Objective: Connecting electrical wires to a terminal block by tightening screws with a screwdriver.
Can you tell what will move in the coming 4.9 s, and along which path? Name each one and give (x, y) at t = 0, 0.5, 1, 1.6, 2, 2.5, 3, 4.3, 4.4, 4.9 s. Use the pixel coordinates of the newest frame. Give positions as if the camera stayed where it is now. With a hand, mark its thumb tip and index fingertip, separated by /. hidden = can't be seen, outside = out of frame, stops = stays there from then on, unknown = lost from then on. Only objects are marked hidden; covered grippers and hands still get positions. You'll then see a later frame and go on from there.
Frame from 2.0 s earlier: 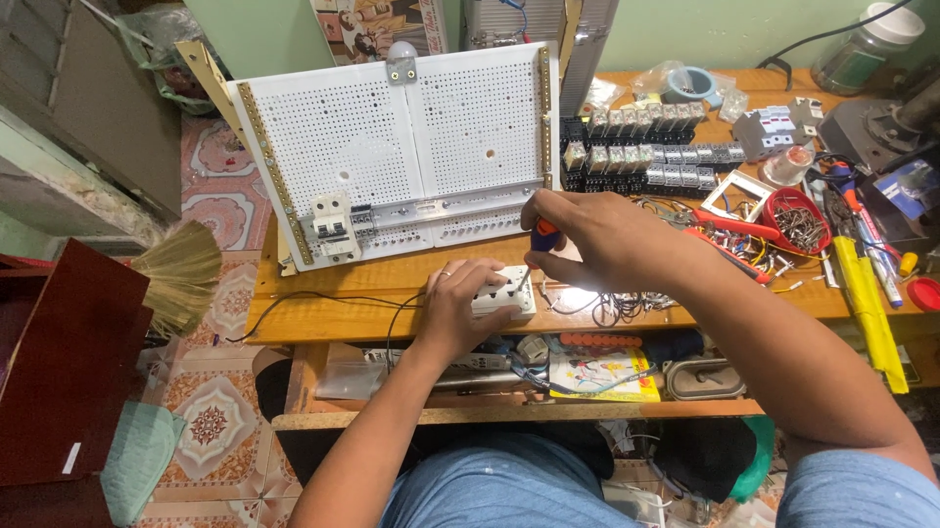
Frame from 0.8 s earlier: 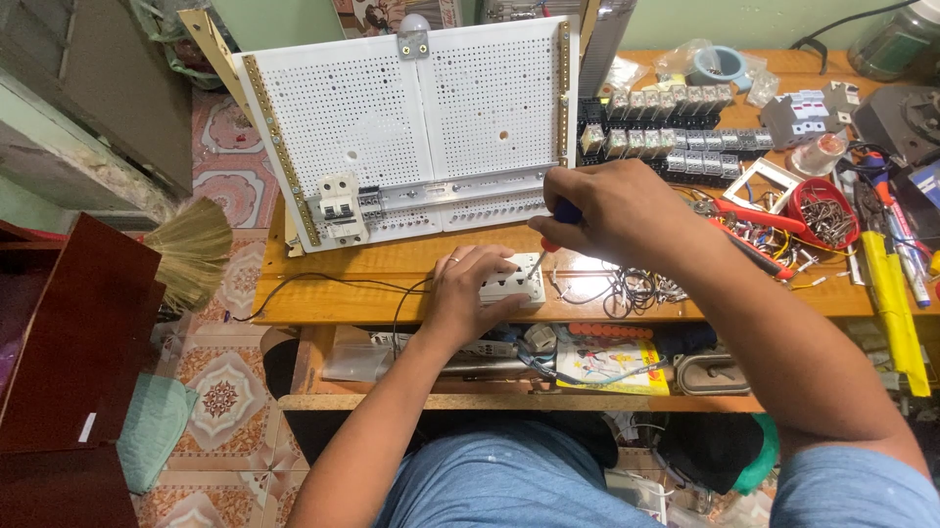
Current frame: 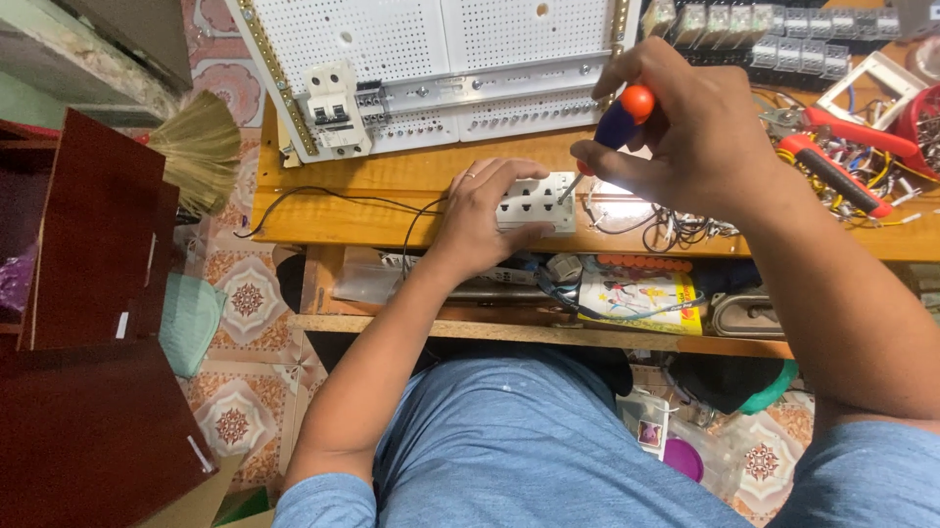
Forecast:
blue and orange screwdriver: (607, 139) (650, 123) (574, 147) (558, 156) (536, 158) (499, 150) (499, 146) (501, 153) (506, 151) (503, 142)
left hand: (555, 233)/(546, 177) (498, 232)/(496, 172) (513, 229)/(502, 172) (517, 234)/(507, 190) (515, 226)/(506, 191) (515, 229)/(503, 187) (514, 230)/(504, 179) stops
right hand: (576, 153)/(608, 105) (628, 122)/(649, 102) (544, 148)/(569, 141) (527, 158)/(553, 138) (498, 175)/(519, 141) (490, 184)/(502, 183) (485, 184)/(502, 176) (490, 187)/(501, 189) (486, 189)/(498, 184) (491, 181)/(494, 174)

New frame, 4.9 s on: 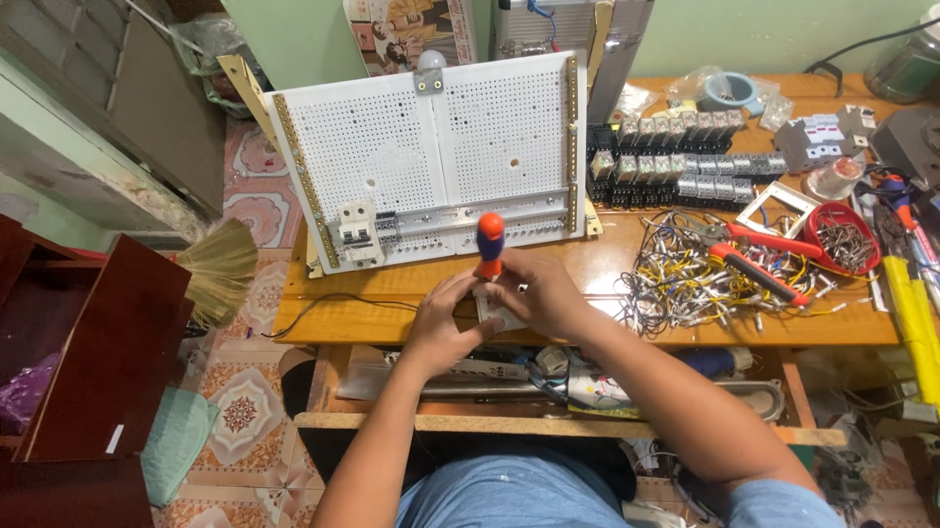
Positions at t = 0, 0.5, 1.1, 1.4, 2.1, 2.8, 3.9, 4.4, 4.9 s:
blue and orange screwdriver: (489, 254) (476, 270) (496, 251) (483, 253) (495, 264) (506, 263) (489, 256) (482, 261) (486, 266)

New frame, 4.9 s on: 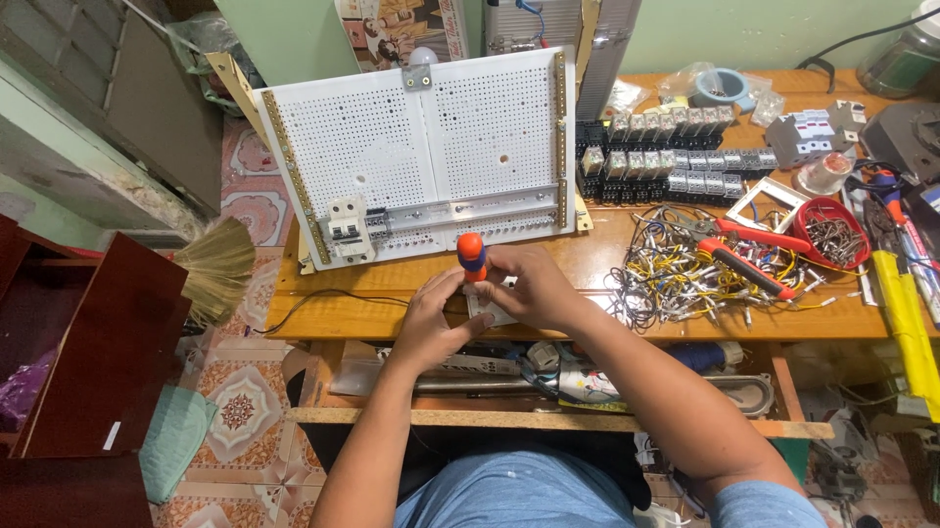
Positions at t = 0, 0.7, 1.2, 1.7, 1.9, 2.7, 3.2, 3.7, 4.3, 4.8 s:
left hand: (495, 319)/(484, 275) (495, 319)/(482, 276) (492, 321)/(483, 277) (497, 320)/(486, 276) (491, 321)/(479, 278) (493, 320)/(481, 277) (490, 322)/(476, 279) (491, 323)/(474, 296) stops

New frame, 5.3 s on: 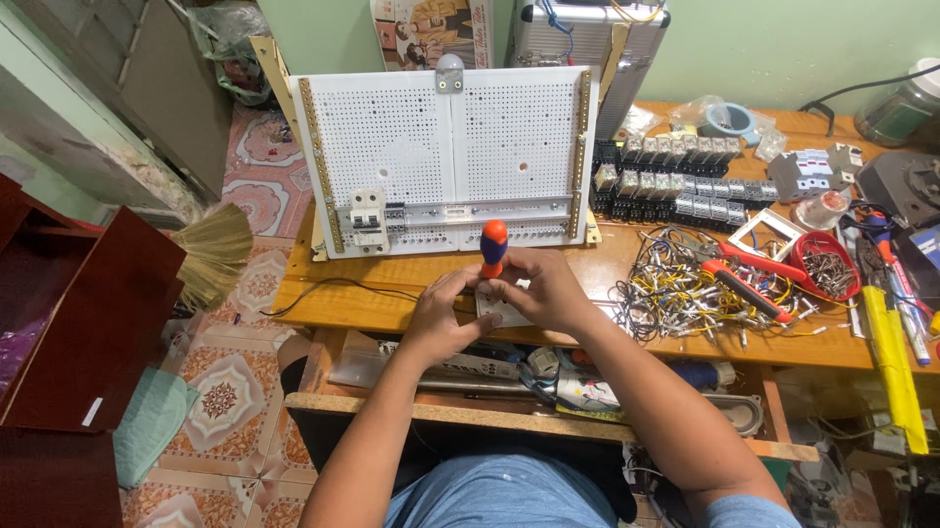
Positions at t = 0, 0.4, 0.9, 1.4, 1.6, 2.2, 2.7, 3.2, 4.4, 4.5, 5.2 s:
blue and orange screwdriver: (493, 255) (495, 259) (496, 260) (491, 254) (491, 261) (494, 257) (495, 258) (495, 256) (489, 246) (493, 254) (523, 252)
right hand: (480, 286)/(488, 282) (480, 284)/(487, 282) (480, 284)/(487, 279) (481, 281)/(487, 282) (476, 286)/(485, 280) (478, 286)/(487, 280) (476, 288)/(487, 281) (480, 282)/(490, 280) (482, 286)/(479, 272) (487, 285)/(480, 271) (496, 270)/(504, 242)

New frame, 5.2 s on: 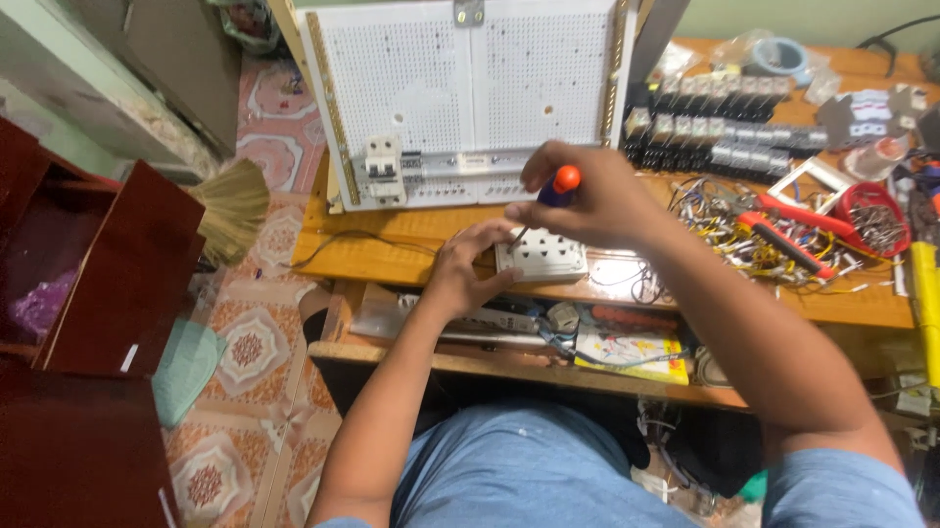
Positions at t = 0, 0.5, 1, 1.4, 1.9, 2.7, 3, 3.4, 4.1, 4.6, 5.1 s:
blue and orange screwdriver: (548, 199) (521, 207) (525, 209) (529, 203) (612, 173) (718, 219) (704, 222) (703, 224) stops
white electrical socket box: (540, 254) (539, 254) (538, 254) (538, 254) (540, 252) (539, 251) (539, 251) (539, 251) (559, 220) (604, 228) (599, 233)
pair of black wires: (399, 245) (399, 245) (399, 245) (399, 245) (399, 245) (399, 245) (396, 255) (396, 260) (392, 269) (544, 153) (561, 124)
left hand: (525, 275)/(519, 237) (520, 272)/(514, 239) (517, 271)/(512, 230) (518, 270)/(512, 231) (520, 277)/(508, 232) (489, 280)/(491, 234) (486, 266)/(485, 248) (488, 264)/(486, 241) (492, 242)/(489, 226) (574, 143)/(582, 128) (598, 113)/(607, 98)
right hand: (518, 218)/(528, 189) (516, 214)/(505, 191) (519, 217)/(526, 192) (508, 213)/(536, 190) (611, 163)/(630, 159) (707, 223)/(721, 211) (711, 229)/(711, 215) (650, 234)/(649, 213) (563, 260)/(557, 199) (654, 220)/(569, 215) (651, 238)/(587, 194)

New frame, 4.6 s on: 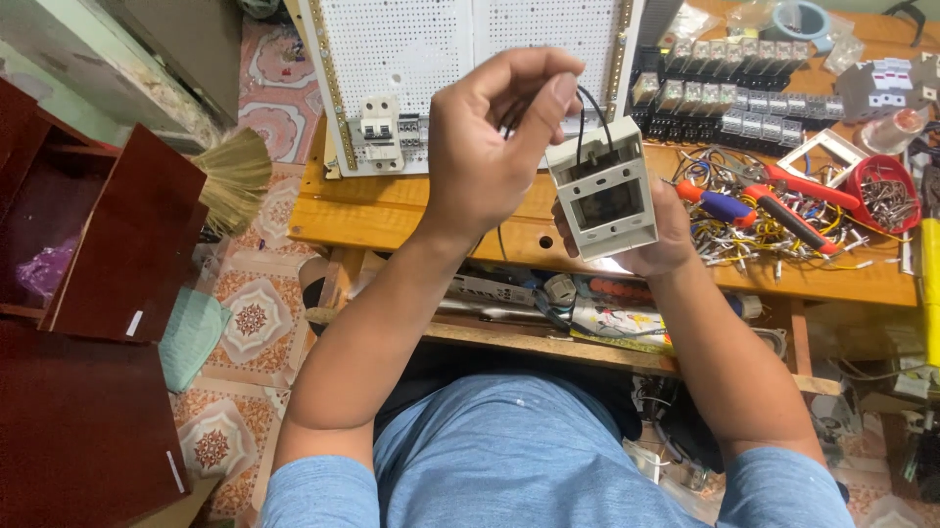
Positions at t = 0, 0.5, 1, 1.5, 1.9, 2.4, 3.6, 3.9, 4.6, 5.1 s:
blue and orange screwdriver: (707, 199) (707, 199) (707, 199) (707, 199) (707, 199) (703, 186) (561, 162) (526, 174) (508, 172) (478, 154)
white electrical socket box: (604, 192) (598, 198) (605, 173) (528, 222) stops
pair of black wires: (536, 95) (571, 68) (537, 68) (484, 233) (462, 304) stops
left hand: (570, 89)/(579, 74) (597, 60)/(607, 44) (568, 60)/(572, 40) (516, 257)/(505, 183) (515, 249)/(498, 193) (502, 234)/(496, 197) (498, 229)/(499, 207) (499, 231)/(500, 213) (508, 221)/(498, 203) (509, 208)/(517, 210)
right hand: (653, 180)/(568, 177) (649, 198)/(587, 155) (636, 189)/(617, 139) (522, 254)/(531, 202) (647, 179)/(662, 148) (690, 190)/(704, 179) (585, 164)/(583, 136) (540, 180)/(541, 161) (499, 190)/(498, 165) (471, 151)/(461, 137)

